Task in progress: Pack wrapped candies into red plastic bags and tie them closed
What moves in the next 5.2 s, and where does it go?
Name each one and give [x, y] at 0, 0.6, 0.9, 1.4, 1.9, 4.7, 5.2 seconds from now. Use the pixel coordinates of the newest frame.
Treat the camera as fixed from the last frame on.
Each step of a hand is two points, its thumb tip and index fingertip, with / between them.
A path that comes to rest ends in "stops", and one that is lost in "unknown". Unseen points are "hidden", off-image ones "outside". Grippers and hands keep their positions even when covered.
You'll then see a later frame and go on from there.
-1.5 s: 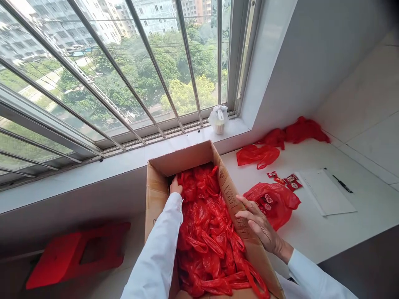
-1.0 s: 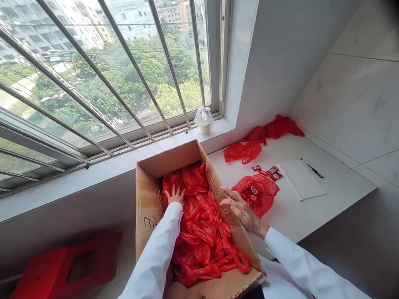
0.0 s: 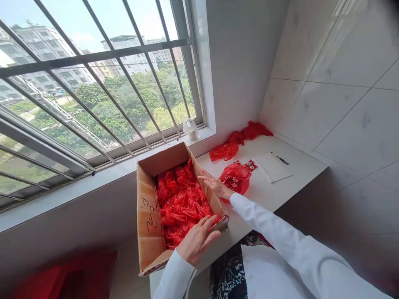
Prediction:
red plastic bag of wrapped candies: [236, 179] [236, 179] [236, 179] [231, 172] [239, 173] [244, 179] [245, 178]
left hand: [217, 232]/[217, 216] [240, 210]/[244, 206] [234, 197]/[237, 187] [227, 187]/[230, 185] [232, 185]/[231, 185] [236, 189]/[231, 183] [236, 187]/[232, 181]
right hand: [201, 183]/[199, 178] [224, 181]/[219, 183] [249, 175]/[246, 166] [241, 158]/[242, 160] [255, 160]/[254, 162] unknown

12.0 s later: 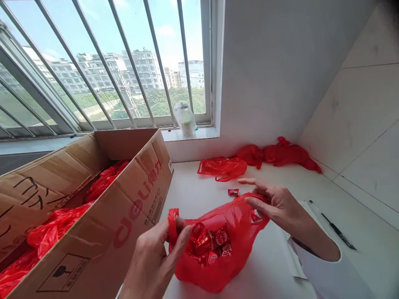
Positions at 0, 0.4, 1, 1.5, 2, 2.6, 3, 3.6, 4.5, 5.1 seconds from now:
red plastic bag of wrapped candies: [216, 245] [206, 208] [213, 198] [229, 193] [215, 205] [213, 204] [217, 210] [216, 221] [216, 217] [211, 223]
left hand: [190, 225]/[185, 239] [175, 207]/[170, 209] [190, 193]/[187, 179] [234, 204]/[217, 171] [218, 184]/[221, 202] [215, 183]/[225, 192] [201, 215]/[209, 220] [208, 198]/[212, 205] [190, 224]/[185, 233] [194, 211]/[198, 209]
right hand: [247, 197]/[239, 182] [254, 172]/[257, 156] [254, 175]/[256, 157] [252, 177]/[246, 161] [228, 189]/[219, 175] [223, 194]/[224, 198] [222, 187]/[212, 188] [223, 192]/[219, 195] [244, 184]/[243, 185] [226, 208]/[216, 191]

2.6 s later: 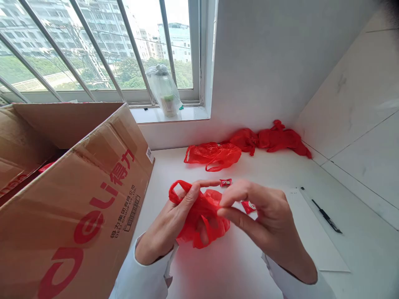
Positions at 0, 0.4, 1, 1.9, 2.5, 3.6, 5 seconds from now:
red plastic bag of wrapped candies: [203, 218] [209, 223] [207, 238] [207, 224] [200, 236] [161, 168] [171, 167]
left hand: [207, 188]/[220, 197] [186, 234]/[197, 245] [196, 208]/[202, 218] [172, 241]/[164, 257] [177, 222]/[183, 217] [141, 239]/[148, 220] unknown
right hand: [221, 209]/[222, 216] [217, 193]/[202, 195] [216, 196]/[211, 201] [241, 180]/[239, 180] [222, 219]/[206, 195] [168, 156]/[157, 159] [286, 148]/[289, 146]

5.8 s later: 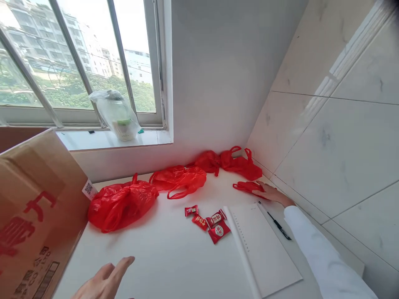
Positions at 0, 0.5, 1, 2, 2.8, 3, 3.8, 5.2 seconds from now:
red plastic bag with pink snack packet: [249, 188] [229, 204] outside outside [127, 292] outside outside hidden
right hand: [257, 189]/[258, 185] [232, 198]/[231, 193] [165, 293]/[168, 281] [180, 250]/[184, 245] [184, 219]/[192, 226] [169, 255]/[175, 240] [190, 222]/[186, 220] [181, 295]/outside

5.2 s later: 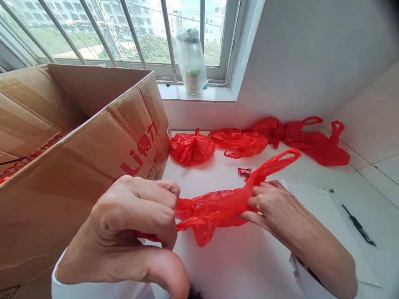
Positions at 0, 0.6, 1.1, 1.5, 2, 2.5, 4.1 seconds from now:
red plastic bag with pink snack packet: [215, 209] [214, 221] [201, 211] [228, 252] [212, 236] [219, 226] [222, 219]
left hand: [188, 277]/[149, 252] [200, 200]/[187, 217] [218, 232]/[230, 234] unknown
right hand: [240, 215]/[260, 227] [230, 216]/[229, 229] [239, 194]/[240, 206] [271, 180]/[258, 180] [249, 217]/[253, 226] [250, 207]/[265, 220] [261, 207]/[248, 209]

